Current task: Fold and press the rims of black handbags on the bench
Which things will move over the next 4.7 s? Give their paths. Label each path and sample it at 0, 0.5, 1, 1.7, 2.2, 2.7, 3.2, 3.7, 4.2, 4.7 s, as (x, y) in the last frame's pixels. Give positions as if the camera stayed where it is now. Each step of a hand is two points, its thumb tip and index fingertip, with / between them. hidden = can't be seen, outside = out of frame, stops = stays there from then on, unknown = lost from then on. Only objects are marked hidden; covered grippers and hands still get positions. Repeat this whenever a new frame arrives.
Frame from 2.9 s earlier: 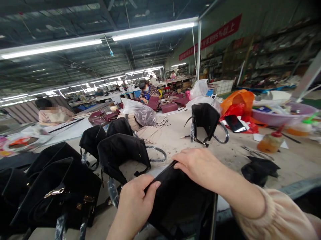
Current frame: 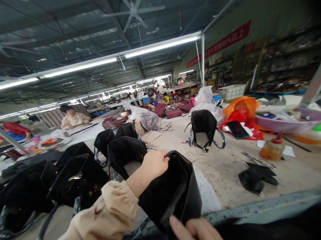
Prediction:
black handbag: (172, 193) (173, 196) (181, 191) (186, 183) (187, 177) (183, 175) stops

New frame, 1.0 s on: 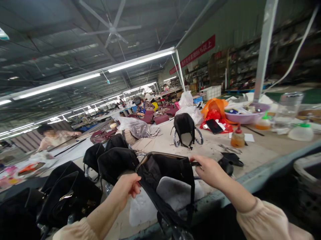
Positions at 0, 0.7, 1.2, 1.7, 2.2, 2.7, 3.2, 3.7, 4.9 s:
black handbag: (167, 187) (168, 178) (170, 173) (166, 172) (166, 172) (165, 172) (165, 172) (165, 171) (163, 173)
right hand: (200, 168)/(189, 162) (175, 164)/(173, 162) (178, 160)/(173, 157) (177, 157)/(175, 160) (177, 155)/(172, 154) (181, 156)/(178, 154) (172, 152)/(172, 159) (178, 152)/(173, 153) (174, 154)/(173, 154)

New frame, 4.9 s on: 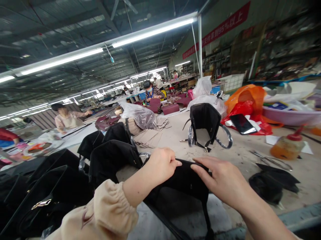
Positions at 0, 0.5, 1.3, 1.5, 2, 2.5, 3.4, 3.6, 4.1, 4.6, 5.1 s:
black handbag: (176, 193) (177, 194) (173, 190) (173, 191) (173, 190) (173, 189) (171, 187) (171, 188) (171, 187) (170, 189) (176, 198)
left hand: (181, 163)/(174, 168) (180, 164)/(173, 166) (169, 158)/(162, 164) (170, 157)/(162, 163) (169, 157)/(163, 163) (168, 156)/(162, 162) (163, 162)/(156, 165) (160, 157)/(152, 165) (159, 155)/(153, 162) (159, 155)/(152, 164) (166, 159)/(160, 167)
right hand: (196, 166)/(192, 163) (186, 161)/(191, 166) (186, 160)/(192, 166) (186, 160)/(191, 167) (179, 158)/(183, 158) (182, 160)/(184, 161) (175, 154)/(177, 158) (176, 155)/(177, 157) (174, 155)/(175, 158) (168, 159)/(169, 152) (175, 158)/(179, 166)

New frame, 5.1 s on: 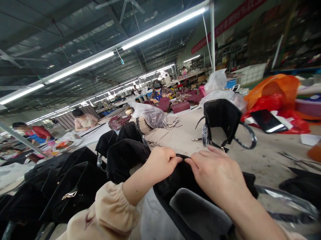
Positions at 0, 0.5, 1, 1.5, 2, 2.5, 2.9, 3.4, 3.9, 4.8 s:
black handbag: (193, 200) (213, 205) (207, 203) (207, 203) (209, 203) (210, 204) (208, 205) stops
left hand: (180, 159)/(174, 167) (190, 158)/(185, 163) (187, 155)/(182, 160) (187, 155)/(183, 162) (186, 166)/(181, 153) (185, 162)/(181, 166) (181, 158)/(175, 166) (179, 158)/(174, 166) (179, 159)/(175, 167) (178, 165)/(170, 170)
right hand: (190, 158)/(195, 166) (207, 158)/(211, 165) (204, 159)/(208, 165) (196, 160)/(198, 163) (196, 157)/(199, 164) (196, 157)/(198, 164) (195, 158)/(197, 166) (189, 163)/(187, 157) (190, 157)/(192, 165) (191, 156)/(192, 163)

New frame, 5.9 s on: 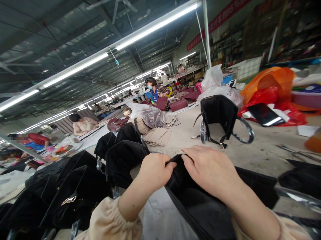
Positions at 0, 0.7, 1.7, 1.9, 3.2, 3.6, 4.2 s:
black handbag: (206, 202) (205, 202) (206, 207) (204, 207) (198, 211) (198, 213) (204, 213)
left hand: (175, 163)/(169, 172) (164, 175)/(161, 167) (165, 171)/(164, 174) (165, 174)/(162, 171) (155, 183)/(155, 171) (156, 185)/(156, 168) (159, 187)/(166, 181)
right hand: (187, 156)/(184, 156) (182, 158)/(181, 159) (181, 159)/(177, 163) (179, 160)/(175, 163) (163, 180)/(156, 183) (162, 181)/(159, 185) (169, 185)/(163, 187)

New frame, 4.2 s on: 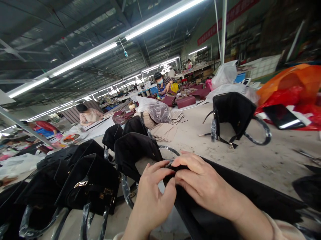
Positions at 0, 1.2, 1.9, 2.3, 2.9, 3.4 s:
black handbag: (221, 208) (217, 205) (215, 203) stops
left hand: (171, 179)/(178, 175) (175, 171)/(178, 174) (175, 170)/(177, 175) (174, 173)/(178, 180) (173, 168)/(174, 168) (170, 166)/(168, 170)
right hand: (182, 178)/(176, 179) (198, 157)/(190, 156) (190, 156)/(188, 155) (188, 158)/(186, 156) (187, 158)/(187, 159) (186, 159)/(189, 163)

